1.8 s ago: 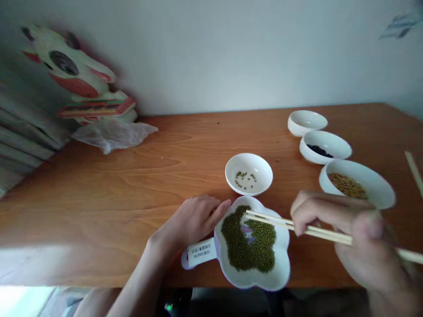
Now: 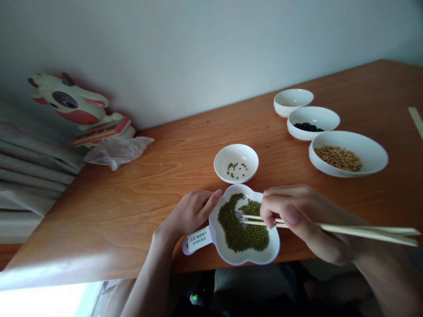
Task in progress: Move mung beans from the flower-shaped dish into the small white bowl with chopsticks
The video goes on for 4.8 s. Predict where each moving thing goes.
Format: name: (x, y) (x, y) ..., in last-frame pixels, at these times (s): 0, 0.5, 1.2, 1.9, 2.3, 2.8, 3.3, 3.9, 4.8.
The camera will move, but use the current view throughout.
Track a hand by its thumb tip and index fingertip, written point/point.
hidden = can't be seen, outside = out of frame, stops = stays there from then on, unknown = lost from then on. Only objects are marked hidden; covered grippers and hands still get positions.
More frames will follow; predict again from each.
pair of wooden chopsticks: (327, 228) (321, 225) (325, 183) (341, 215) (328, 224) (326, 231) (327, 229) (321, 235) (330, 232)
right hand: (283, 211)/(280, 237) (276, 211)/(278, 233) (342, 150)/(275, 185) (301, 195)/(290, 231) (274, 205)/(284, 232) (273, 216)/(280, 236) (279, 215)/(279, 238) (268, 222)/(279, 242) (279, 214)/(279, 240)

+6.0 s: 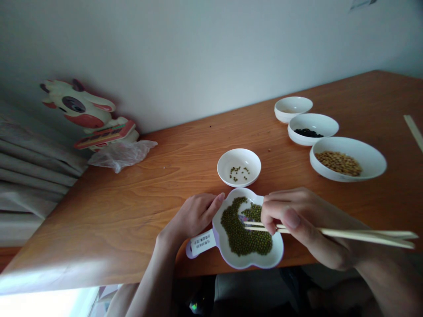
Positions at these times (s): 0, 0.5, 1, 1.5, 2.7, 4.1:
pair of wooden chopsticks: (329, 232) (323, 229) (330, 219) (327, 178) (316, 216) (301, 230)
right hand: (280, 216)/(281, 241) (279, 216)/(281, 240) (311, 200)/(291, 232) (352, 142)/(291, 184) (317, 202)/(298, 228) (302, 220)/(286, 241)

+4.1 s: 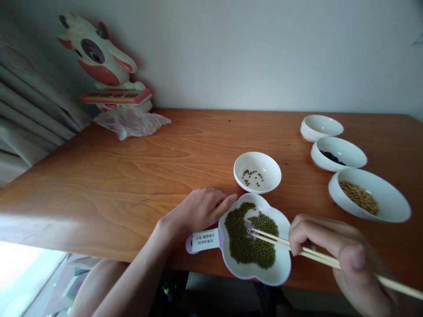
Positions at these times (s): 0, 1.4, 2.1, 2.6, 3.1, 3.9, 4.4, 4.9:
pair of wooden chopsticks: (334, 262) (343, 242) (341, 261) (343, 262) (370, 225) (399, 278) (379, 275) (370, 274)
right hand: (353, 257)/(302, 266) outside/(324, 249) (364, 261)/(308, 267) (333, 242)/(305, 260) outside/(335, 225) (376, 252)/(317, 265) (347, 249)/(307, 263) (328, 244)/(300, 259)

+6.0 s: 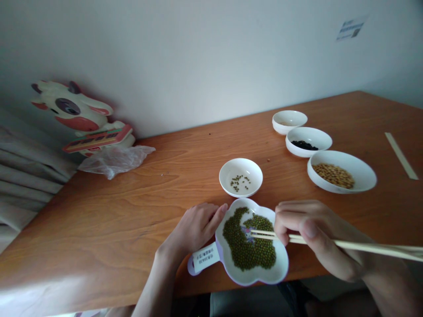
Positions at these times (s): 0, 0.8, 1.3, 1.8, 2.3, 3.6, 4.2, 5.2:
pair of wooden chopsticks: (336, 244) (319, 239) (319, 242) (320, 240) (323, 239) (325, 240) stops
right hand: (302, 228)/(294, 253) (345, 237)/(303, 250) (318, 236)/(293, 251) (321, 232)/(293, 248) (310, 225)/(291, 248) (307, 229)/(290, 249) (310, 229)/(290, 249) (321, 228)/(297, 252)

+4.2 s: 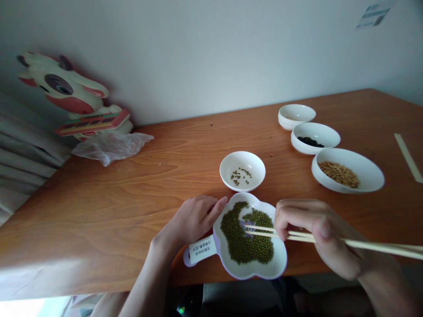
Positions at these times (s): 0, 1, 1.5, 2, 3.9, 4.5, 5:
pair of wooden chopsticks: (332, 240) (335, 240) (342, 201) (327, 241) (316, 197) (327, 234) (324, 234)
right hand: (319, 228)/(291, 247) (333, 229)/(298, 250) (421, 178)/(308, 206) (336, 230)/(296, 247) (405, 169)/(298, 201) (368, 228)/(307, 244) (351, 226)/(301, 243)

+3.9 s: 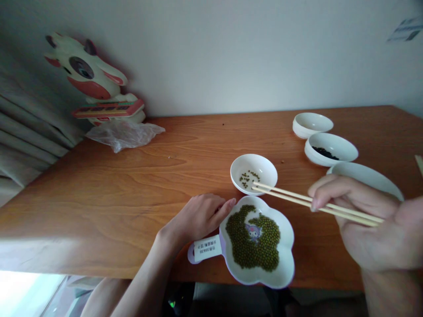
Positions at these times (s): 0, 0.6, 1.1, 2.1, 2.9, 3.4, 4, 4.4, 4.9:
pair of wooden chopsticks: (338, 210) (347, 251) (345, 251) (342, 257) (345, 256) (348, 211) (331, 258) (328, 257) (332, 261)
right hand: outside/(315, 212) (402, 252)/(320, 259) (383, 247)/(314, 256) (360, 253)/(314, 267) (375, 247)/(313, 264) outside/(321, 215) (363, 260)/(311, 269) (369, 258)/(310, 267) (365, 259)/(310, 271)

